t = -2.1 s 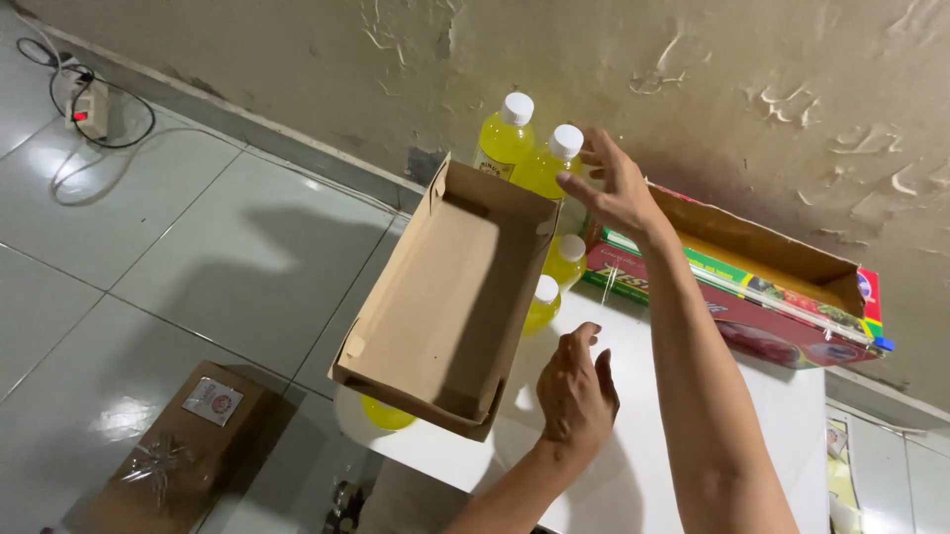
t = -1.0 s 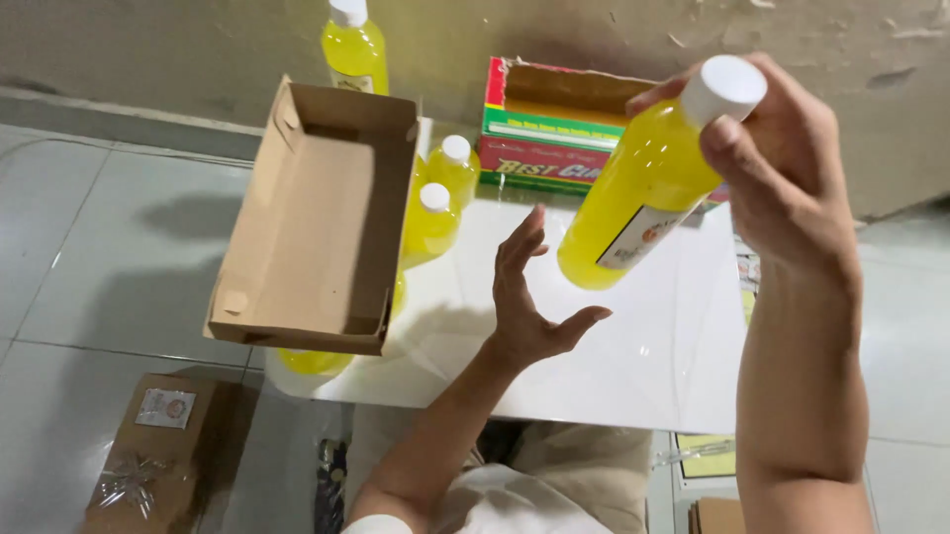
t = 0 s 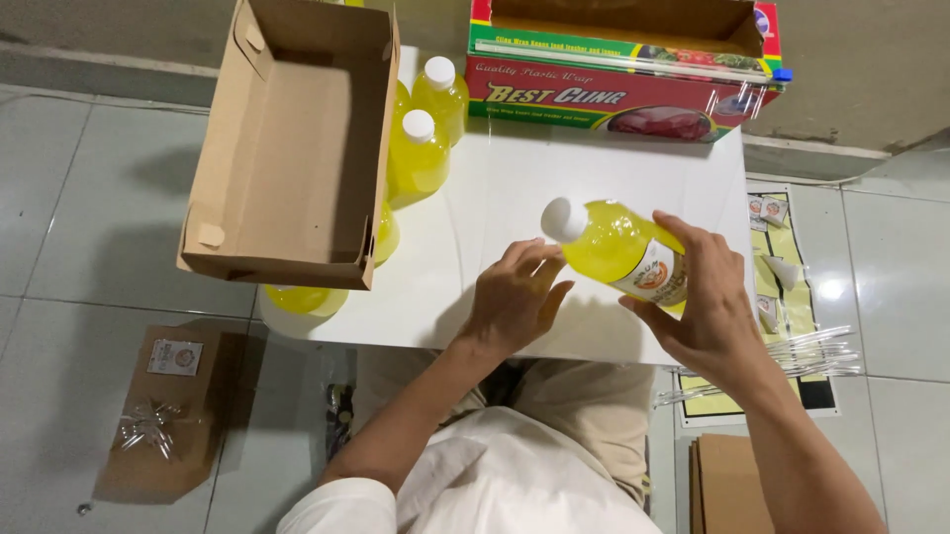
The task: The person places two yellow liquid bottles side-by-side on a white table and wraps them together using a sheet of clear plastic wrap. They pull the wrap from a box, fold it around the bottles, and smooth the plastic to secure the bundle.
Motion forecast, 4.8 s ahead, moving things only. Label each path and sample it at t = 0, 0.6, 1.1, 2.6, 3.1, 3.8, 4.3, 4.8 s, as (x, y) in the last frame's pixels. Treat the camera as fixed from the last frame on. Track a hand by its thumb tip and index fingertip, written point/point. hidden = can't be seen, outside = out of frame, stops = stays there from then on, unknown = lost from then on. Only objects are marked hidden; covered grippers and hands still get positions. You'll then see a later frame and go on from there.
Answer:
yellow liquid bottle with white cap: (623, 252) (585, 306) (578, 299) (594, 299) (608, 286) hidden hidden (565, 294)
left hand: (567, 281)/(564, 259) (487, 239)/(508, 233) (507, 247)/(526, 250) (594, 305)/(600, 261) (606, 277)/(586, 201) unknown
right hand: (632, 298)/(658, 214) (625, 349)/(604, 272) (606, 337)/(592, 263) (613, 330)/(602, 271) (612, 226)/(606, 217) outside outside outside

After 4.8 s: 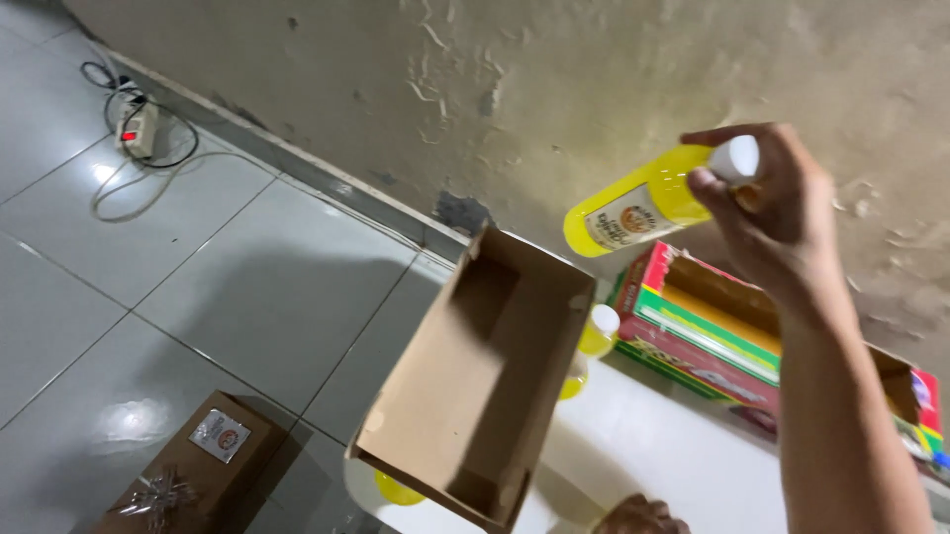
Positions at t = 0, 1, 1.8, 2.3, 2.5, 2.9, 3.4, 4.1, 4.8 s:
yellow liquid bottle with white cap: (617, 524) outside outside outside outside outside outside stops
yellow liquid bottle with white cap: (650, 205) outside (753, 476) (721, 505) (709, 511) (695, 505) (699, 503) (699, 496) (706, 509)
clear plastic wrap sheet: (691, 488) (691, 488) (691, 488) (691, 488) (691, 488) (691, 488) (691, 488) (691, 488) (692, 466)
left hand: outside outside/(717, 458) outside/(707, 470) outside outside outside/(654, 517) outside/(685, 497) outside/(683, 486) outside/(711, 486)
right hand: (693, 182)/(702, 148) outside/(862, 487) (708, 507)/(830, 452) outside/(720, 458) outside/(702, 466) outside/(685, 463) (684, 531)/(682, 451) (683, 514)/(677, 449) (881, 451)/(886, 455)

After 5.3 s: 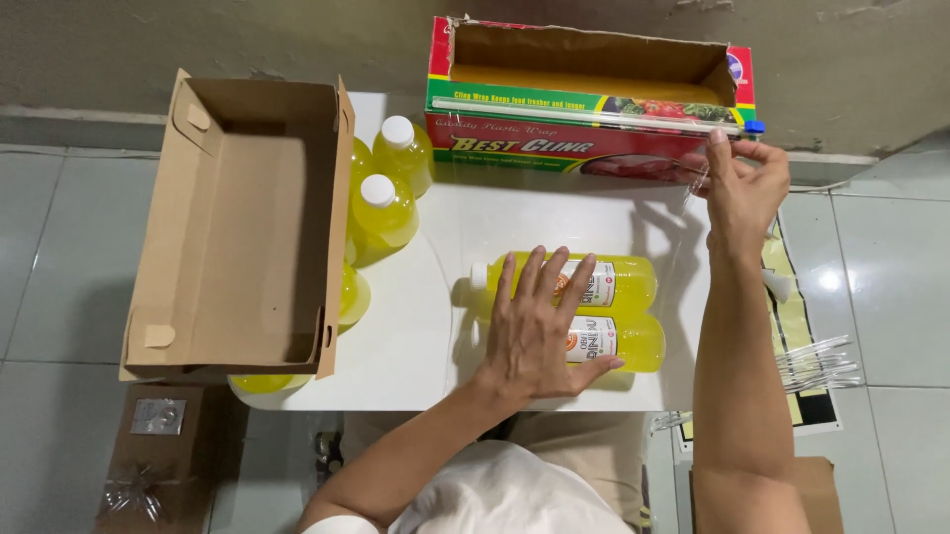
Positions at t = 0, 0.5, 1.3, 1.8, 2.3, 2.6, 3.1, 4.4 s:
clear plastic wrap sheet: (576, 245) (572, 247) (566, 249) (564, 248) (565, 271) stops
left hand: (615, 359)/(585, 259) (614, 361)/(592, 266) (613, 363)/(585, 264) (610, 363)/(586, 264) (600, 358)/(586, 254) (588, 361)/(574, 254) (534, 364)/(525, 285) (533, 365)/(520, 283)
right hand: (716, 133)/(737, 147) (698, 128)/(671, 137) (707, 130)/(685, 144) (677, 163)/(658, 165) (687, 245)/(697, 218) (606, 345)/(602, 308) (602, 342)/(599, 312) (663, 279)/(658, 277)

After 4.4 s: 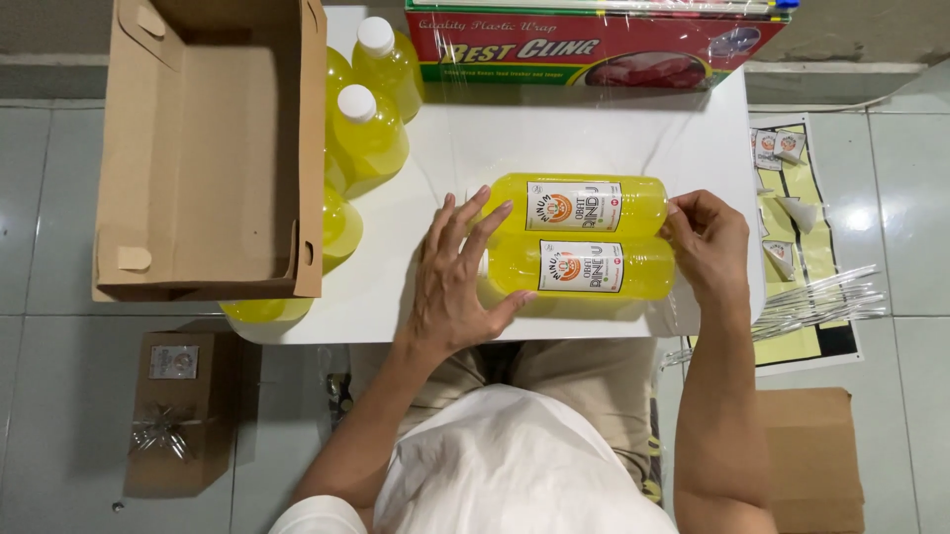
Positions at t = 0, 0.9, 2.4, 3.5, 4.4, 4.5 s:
left hand: (530, 296)/(513, 208) (526, 295)/(510, 211) (559, 274)/(567, 277) (576, 333)/(589, 310) (559, 308)/(540, 314) (560, 302)/(540, 307)
right hand: (671, 209)/(665, 208) (680, 230)/(678, 229) (640, 341)/(671, 321) (692, 399)/(697, 372) (714, 308)/(718, 318) (720, 297)/(721, 307)

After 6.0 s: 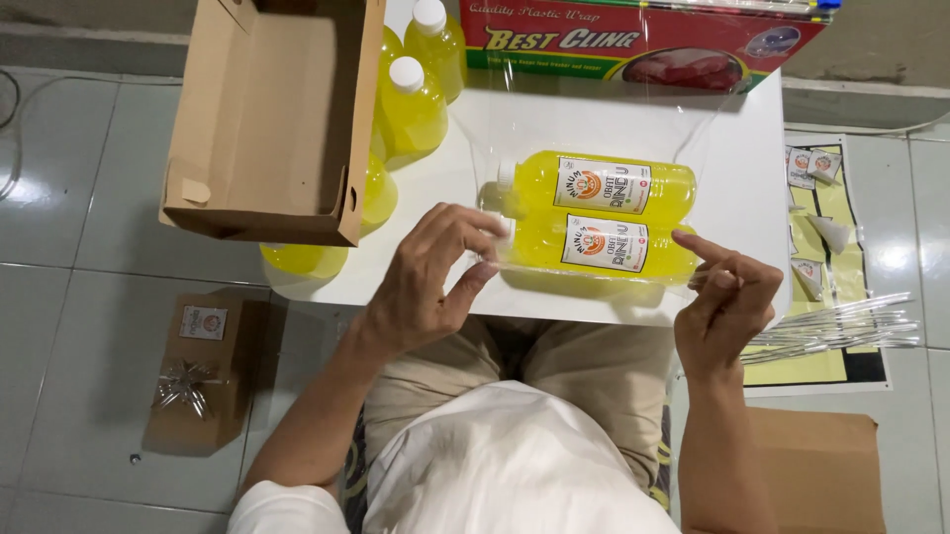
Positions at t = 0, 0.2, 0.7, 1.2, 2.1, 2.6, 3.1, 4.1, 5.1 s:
left hand: (493, 266)/(486, 259) (488, 235)/(494, 226) (525, 189)/(526, 185) (479, 182)/(491, 171) (488, 202)/(484, 207) (499, 227)/(519, 202) (582, 298)/(579, 261) (535, 289)/(526, 286) (539, 335)/(515, 300)
right hand: (729, 261)/(729, 271) (728, 256)/(720, 253) (744, 232)/(731, 225) (751, 220)/(736, 212) (749, 221)/(738, 229) (727, 273)/(709, 235) (669, 282)/(669, 279) (688, 305)/(685, 295) (663, 346)/(680, 325)

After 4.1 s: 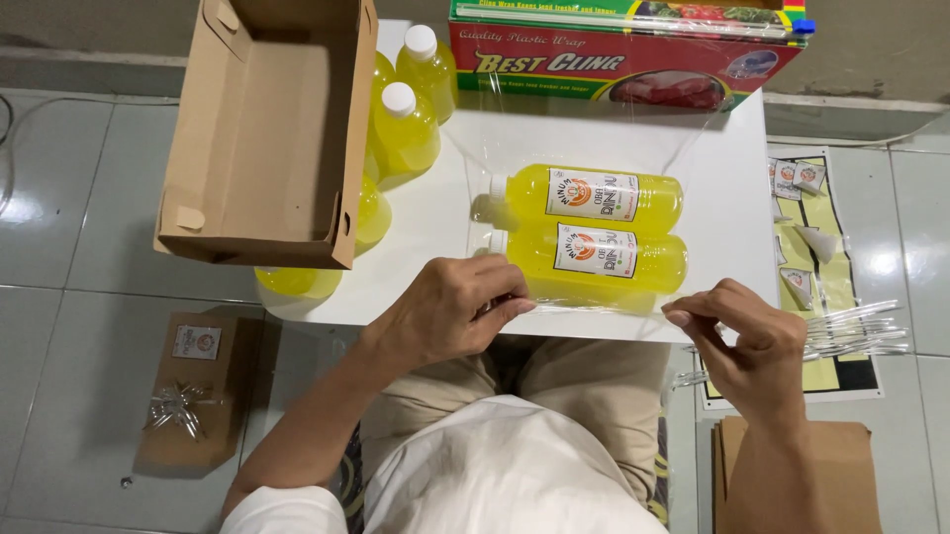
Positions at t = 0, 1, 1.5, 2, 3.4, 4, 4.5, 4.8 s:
clear plastic wrap sheet: (582, 215) (578, 223) (584, 210) (590, 206) (588, 202) stops
left hand: (525, 304)/(516, 301) (529, 349)/(506, 314) (542, 260)/(541, 252) (555, 205)/(553, 205) (561, 181)/(538, 202) (554, 165)/(529, 195) (562, 175)/(544, 190) (557, 178)/(541, 192)
right hand: (674, 317)/(671, 308) (651, 357)/(666, 337) (652, 269)/(641, 273) (654, 235)/(652, 242) (674, 193)/(669, 212) (676, 185)/(662, 198) stops

